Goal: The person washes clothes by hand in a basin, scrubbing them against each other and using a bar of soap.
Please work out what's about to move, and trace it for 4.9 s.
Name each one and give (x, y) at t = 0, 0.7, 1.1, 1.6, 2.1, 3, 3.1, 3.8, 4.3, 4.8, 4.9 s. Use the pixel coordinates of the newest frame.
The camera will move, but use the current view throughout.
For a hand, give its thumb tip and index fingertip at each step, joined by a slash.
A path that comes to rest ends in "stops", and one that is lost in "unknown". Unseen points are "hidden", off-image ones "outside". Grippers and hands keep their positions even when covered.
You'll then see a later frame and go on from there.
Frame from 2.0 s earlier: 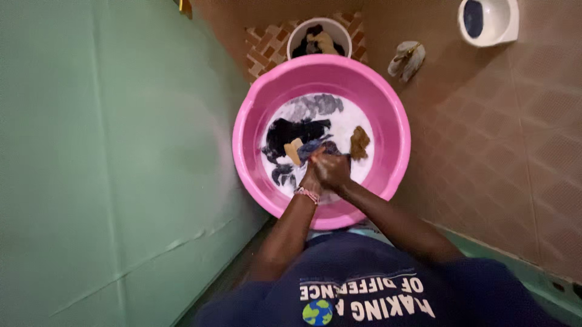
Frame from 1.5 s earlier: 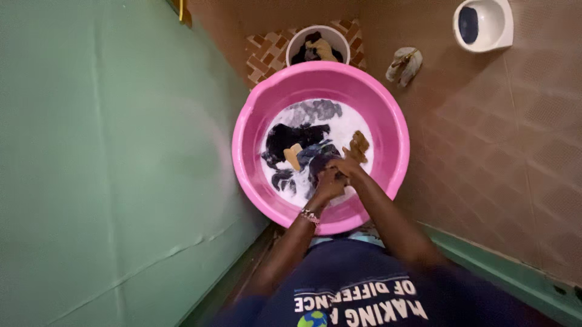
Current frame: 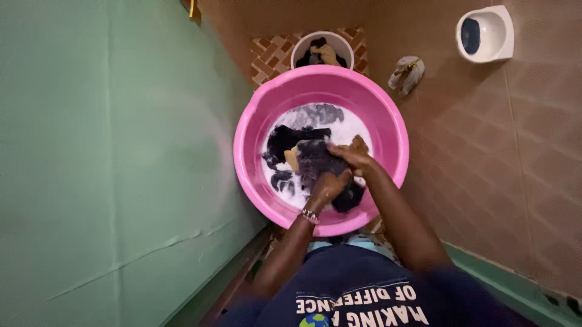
dark garment with grey waistband: (326, 170) (327, 160) (327, 168) (326, 167) (341, 164) (327, 174) (329, 179) (328, 170) (320, 178) (327, 163) (335, 158)
left hand: (346, 171)/(338, 179) (303, 153)/(303, 150) (326, 162)/(329, 146) (311, 165)/(309, 148) (323, 153)/(313, 145) (313, 127)/(322, 138) (313, 129)/(322, 137) (304, 138)/(309, 146) (314, 164)/(313, 164) (321, 154)/(325, 148) (335, 164)/(340, 160)
right hand: (331, 148)/(333, 149) (347, 155)/(353, 146) (341, 136)/(342, 134) (343, 145)/(350, 144) (360, 128)/(362, 120) (310, 155)/(311, 159) (314, 149)/(315, 152) (348, 136)/(343, 146) (331, 176)/(333, 183) (350, 164)/(353, 152) (346, 154)/(359, 138)

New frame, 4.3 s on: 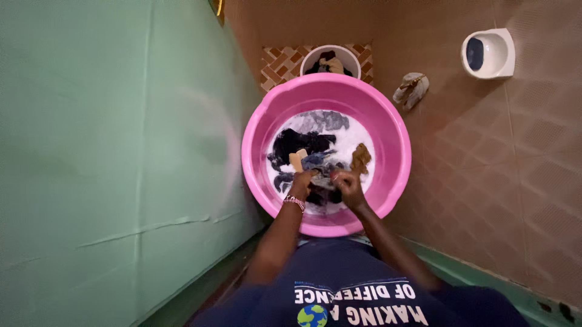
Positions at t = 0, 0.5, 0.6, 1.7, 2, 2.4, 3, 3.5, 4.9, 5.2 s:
dark garment with grey waistband: (323, 182) (331, 167) (338, 163) (338, 162) (338, 167) (322, 151) (335, 163) (321, 167) (333, 167) (336, 162)
left hand: (317, 169)/(316, 169) (325, 159)/(330, 154) (338, 169)/(343, 166) (335, 153)/(341, 155) (317, 140)/(338, 144) (312, 133)/(325, 135) (319, 148)/(327, 151) (326, 154)/(330, 150) (340, 155)/(337, 158) (330, 147)/(331, 147)
right hand: (334, 179)/(336, 187) (353, 169)/(357, 159) (350, 159)/(363, 146) (357, 133)/(345, 138) (341, 145)/(343, 128) (319, 164)/(326, 158) (348, 135)/(351, 127) (321, 168)/(328, 157) (356, 145)/(366, 130) (353, 149)/(349, 144)

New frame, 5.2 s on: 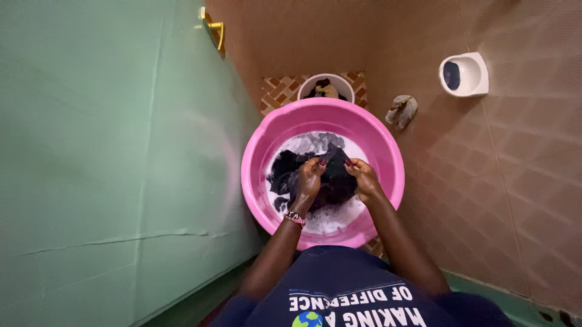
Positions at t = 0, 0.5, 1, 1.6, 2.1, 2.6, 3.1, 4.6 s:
dark garment with grey waistband: (331, 178) (334, 176) (333, 180) (309, 190) (313, 190) (322, 193) (322, 199) (322, 199)
left hand: (324, 163)/(326, 163) (323, 166)/(326, 164) (326, 168)/(328, 169) (322, 161)/(332, 173) (324, 170)/(332, 181) (320, 175)/(327, 185) (333, 198)/(342, 194) (326, 195)/(339, 201)
right hand: (347, 164)/(343, 160) (352, 154)/(347, 151) (349, 152)/(341, 154) (321, 170)/(320, 176) (334, 160)/(335, 167) (336, 172)/(339, 167) (341, 192)/(344, 182) (334, 189)/(331, 193)

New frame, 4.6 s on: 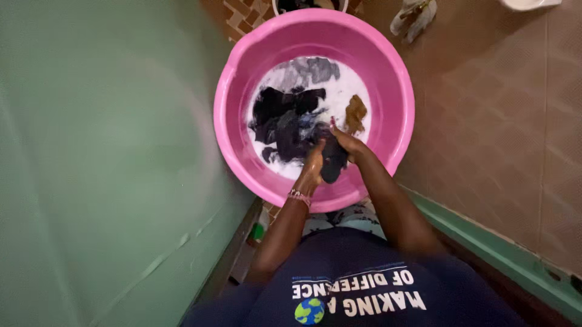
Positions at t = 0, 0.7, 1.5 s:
dark garment with grey waistband: (318, 145) (314, 138) (330, 154)
left hand: (323, 141)/(337, 146) (302, 133)/(319, 132) (320, 133)/(332, 132)
right hand: (332, 132)/(328, 136) (296, 174)/(302, 160) (322, 138)/(325, 117)

